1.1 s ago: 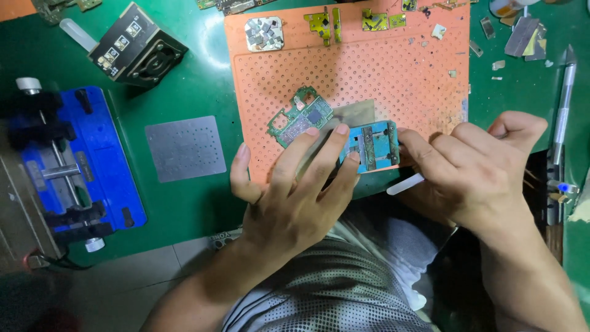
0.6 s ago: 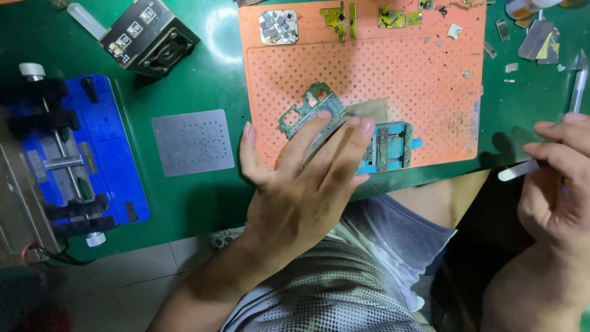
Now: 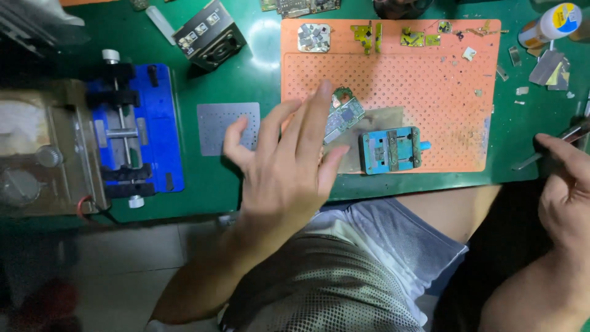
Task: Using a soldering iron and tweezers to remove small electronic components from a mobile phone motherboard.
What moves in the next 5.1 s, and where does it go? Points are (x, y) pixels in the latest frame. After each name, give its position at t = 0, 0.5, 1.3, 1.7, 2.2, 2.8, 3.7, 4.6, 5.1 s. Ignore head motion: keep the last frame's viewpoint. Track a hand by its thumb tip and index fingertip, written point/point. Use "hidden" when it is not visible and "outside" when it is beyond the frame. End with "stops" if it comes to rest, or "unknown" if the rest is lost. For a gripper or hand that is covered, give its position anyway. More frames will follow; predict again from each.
metal tweezers: (551, 149) (563, 138) stops
small light-blue chip vise: (391, 150) (391, 150) (391, 150) (396, 145) (399, 141) (396, 138) (403, 152) (405, 144) (405, 144)
green phone motherboard: (339, 116) (339, 116) (319, 86) (297, 93) stops
small needle-tip bottle of amber liquid: hidden outside (514, 134) (467, 176) (433, 196) (434, 198) outside stops
silver craft knife: (586, 115) (586, 115) (586, 115) (586, 115) (586, 115) (586, 115) (586, 115) outside (453, 195)
left hand: (349, 141)/(327, 92) (342, 138)/(350, 84) (370, 185)/(402, 111) (344, 148)/(410, 106) (353, 119)/(410, 98) (350, 125)/(408, 90) (389, 181)/(451, 106) (404, 198)/(443, 99) (437, 187)/(442, 70)
right hand: (564, 171)/(545, 139) outside outside (463, 184)/(472, 161) (423, 200)/(441, 181) (424, 193)/(439, 177) outside outside (459, 204)/(459, 191)

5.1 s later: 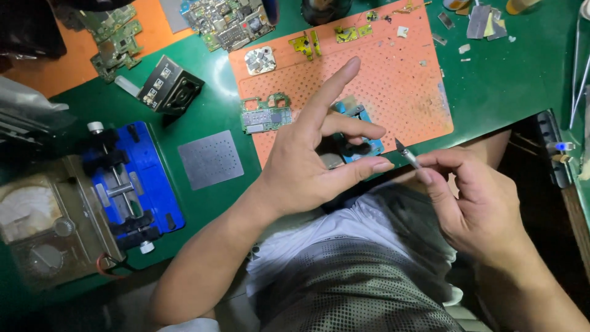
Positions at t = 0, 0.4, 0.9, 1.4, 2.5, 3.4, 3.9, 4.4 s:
small light-blue chip vise: (357, 129) (357, 129) (356, 136) (348, 131) (347, 132) (348, 138) (339, 121) (339, 119)
silver craft knife: (417, 166) (390, 172) (427, 135) (392, 135) hidden (418, 182) (412, 190) (408, 188)
left hand: (386, 164)/(352, 65) (373, 156)/(349, 65) (363, 170)/(338, 109) (351, 162)/(337, 110) (347, 157)/(328, 121) (335, 162)/(343, 97) (324, 140)/(326, 143) (331, 140)/(332, 142)
right hand: (427, 173)/(424, 161) (406, 184)/(401, 168) (429, 143)/(425, 113) (375, 155)/(373, 135) (370, 153)/(365, 137) (393, 175)/(386, 160) (382, 182)/(381, 165) (385, 177)/(382, 160)

